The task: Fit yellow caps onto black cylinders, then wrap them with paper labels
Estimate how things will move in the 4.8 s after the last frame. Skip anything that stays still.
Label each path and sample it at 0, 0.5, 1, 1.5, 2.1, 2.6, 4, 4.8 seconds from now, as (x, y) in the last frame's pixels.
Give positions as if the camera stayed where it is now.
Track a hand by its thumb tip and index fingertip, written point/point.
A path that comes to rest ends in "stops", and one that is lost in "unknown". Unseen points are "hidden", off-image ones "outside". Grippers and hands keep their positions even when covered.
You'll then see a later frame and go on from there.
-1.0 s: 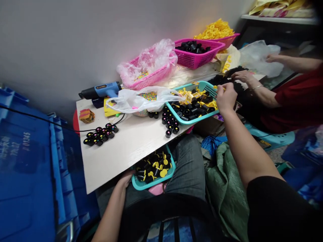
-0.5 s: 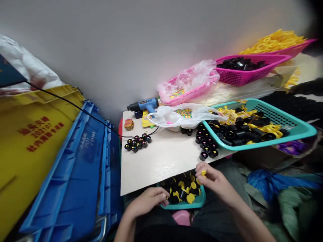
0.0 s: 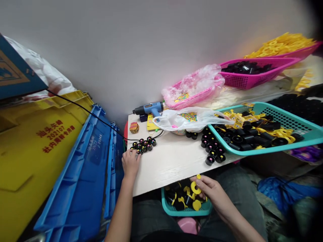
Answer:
yellow cap: (195, 186) (178, 181) (178, 187) (179, 194) (186, 195) (193, 203) hidden hidden
black cylinder: (132, 151) (164, 180) (174, 190) (176, 195) (181, 194) (186, 194) hidden hidden
yellow cap: hidden hidden hidden hidden hidden hidden (244, 120) (179, 184)
black cylinder: hidden (133, 150) (133, 150) (133, 150) (133, 150) (133, 150) (133, 150) (173, 187)
left hand: (139, 155)/(139, 154) (164, 186)/(161, 173) (179, 193)/(179, 177) (183, 200)/(181, 182) (190, 206)/(186, 185) (194, 205)/(196, 193) (135, 155)/(130, 149) (175, 192)/(177, 177)
right hand: (194, 180)/(191, 182) (181, 178)/(185, 182) (180, 184)/(186, 188) (180, 189)/(168, 187) (190, 193)/(175, 188) unknown

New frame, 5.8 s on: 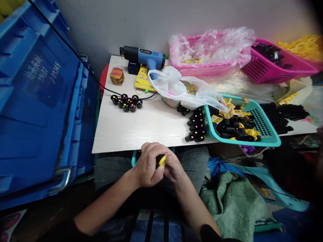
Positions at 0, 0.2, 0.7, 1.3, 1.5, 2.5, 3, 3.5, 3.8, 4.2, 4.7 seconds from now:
yellow cap: (163, 160) (163, 160) (170, 162) (155, 146) (155, 148) hidden hidden hidden hidden hidden hidden
black cylinder: (159, 160) (160, 160) (163, 159) (153, 152) (152, 154) hidden hidden hidden hidden hidden hidden
yellow cap: hidden hidden hidden hidden hidden hidden hidden (261, 119) (203, 142) (172, 150) (158, 157)
black cylinder: (115, 99) (115, 99) (115, 99) (115, 99) (115, 99) (115, 99) (115, 99) (115, 99) (111, 99) (142, 147) (154, 160)
left hand: (162, 166)/(167, 151) (163, 165)/(170, 154) (169, 171)/(168, 149) (152, 141)/(159, 145) (153, 139)/(158, 147) (162, 157)/(163, 153) (156, 171)/(159, 175) (109, 103)/(109, 94) (112, 101)/(112, 94) (139, 151)/(141, 136) (158, 165)/(164, 153)

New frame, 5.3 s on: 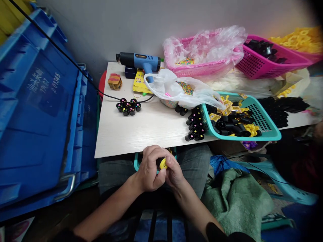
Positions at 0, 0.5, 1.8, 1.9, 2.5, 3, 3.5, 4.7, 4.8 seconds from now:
yellow cap: hidden hidden hidden hidden hidden (244, 91) (180, 132) (161, 153) (160, 154)
black cylinder: (120, 106) (120, 106) (120, 106) (120, 106) (120, 106) (117, 108) (118, 118) (153, 154) (153, 155)
left hand: (164, 168)/(167, 153) (158, 163)/(158, 146) (155, 156)/(155, 152) (153, 162)/(153, 156) (120, 124)/(114, 117) (120, 113)/(118, 103) (123, 123)/(119, 116) (157, 158)/(162, 147) (157, 160)/(162, 146)
right hand: (168, 156)/(154, 154) (177, 151)/(158, 156) (235, 126)/(230, 125) (241, 118)/(237, 117) (232, 98)/(235, 97) (248, 85)/(244, 91) (187, 132)/(187, 130) (166, 155)/(164, 155) (165, 155)/(163, 155)

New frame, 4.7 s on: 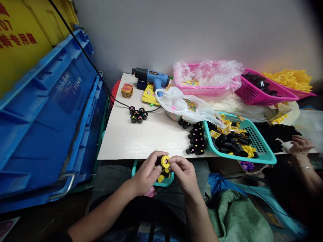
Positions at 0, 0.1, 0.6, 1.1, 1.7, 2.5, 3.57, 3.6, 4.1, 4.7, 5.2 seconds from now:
yellow cap: (165, 161) (164, 162) (166, 166) (175, 166) (169, 167) (173, 175) (164, 169) (165, 172) hidden hidden hidden
black cylinder: (159, 161) (158, 162) (161, 164) (165, 167) (165, 165) (169, 170) (166, 171) (166, 174) hidden hidden hidden
yellow cap: hidden hidden hidden hidden hidden hidden hidden hidden hidden (255, 115) (184, 161)
black cylinder: (134, 119) (134, 119) (134, 119) (134, 119) (134, 119) (134, 119) (134, 119) (134, 119) (134, 119) (133, 118) (149, 153)
left hand: (161, 166)/(167, 156) (161, 167)/(167, 155) (164, 172)/(167, 152) (175, 176)/(171, 153) (170, 173)/(172, 153) (174, 182)/(179, 167) (167, 171)/(172, 163) (167, 172)/(172, 166) (152, 170)/(153, 163) (135, 122)/(132, 116) (149, 155)/(149, 147)
right hand: (170, 164)/(167, 163) (169, 164)/(166, 163) (173, 167)/(171, 163) (179, 164)/(179, 167) (173, 165)/(174, 167) (188, 166)/(167, 166) (207, 160)/(197, 157) (213, 157)/(204, 155) (227, 116)/(227, 118) (259, 111)/(247, 113) (195, 156)/(186, 161)

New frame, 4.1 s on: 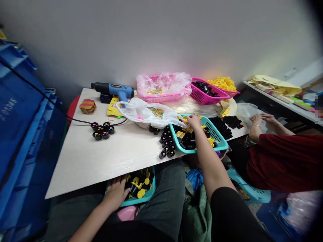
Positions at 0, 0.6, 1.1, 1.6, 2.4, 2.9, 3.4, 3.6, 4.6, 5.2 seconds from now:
yellow cap: hidden (202, 115) (148, 170) (128, 181) (124, 194) (126, 191) (134, 184) (135, 186) hidden hidden
black cylinder: (97, 135) (96, 136) (112, 172) (120, 183) (120, 194) (119, 188) (128, 184) (130, 183) hidden hidden
left hand: (128, 189)/(129, 180) (99, 140)/(95, 134) (111, 175)/(113, 165) (123, 190)/(129, 175) (127, 199)/(131, 185) (127, 201)/(123, 176) (133, 194)/(132, 174) (134, 194)/(135, 172) (126, 190)/(129, 182) (108, 137)/(102, 135)
right hand: (188, 118)/(188, 119) (204, 111)/(197, 114) (156, 163)/(151, 169) (132, 178)/(138, 170) (128, 189)/(118, 185) (148, 179)/(118, 184) (139, 177)/(122, 181) (135, 185)/(126, 181) (182, 122)/(184, 123) (178, 129)/(178, 131)

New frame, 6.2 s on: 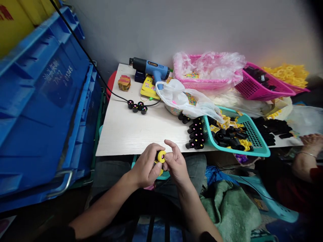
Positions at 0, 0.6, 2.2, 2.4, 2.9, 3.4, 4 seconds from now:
yellow cap: (161, 157) (164, 164) hidden hidden hidden hidden hidden
black cylinder: (157, 157) (161, 163) hidden hidden hidden hidden hidden
yellow cap: hidden hidden hidden (248, 105) (215, 148) (182, 156) (167, 158)
black cylinder: (135, 108) (135, 108) (135, 108) (135, 108) (134, 107) (150, 139) (163, 159)
left hand: (161, 162)/(165, 152) (164, 169)/(172, 155) (153, 170)/(157, 166) (146, 134)/(148, 135) (138, 111)/(136, 106) (151, 143)/(155, 132) (165, 163)/(172, 152)
right hand: (164, 154)/(163, 143) (169, 161)/(157, 154) unknown

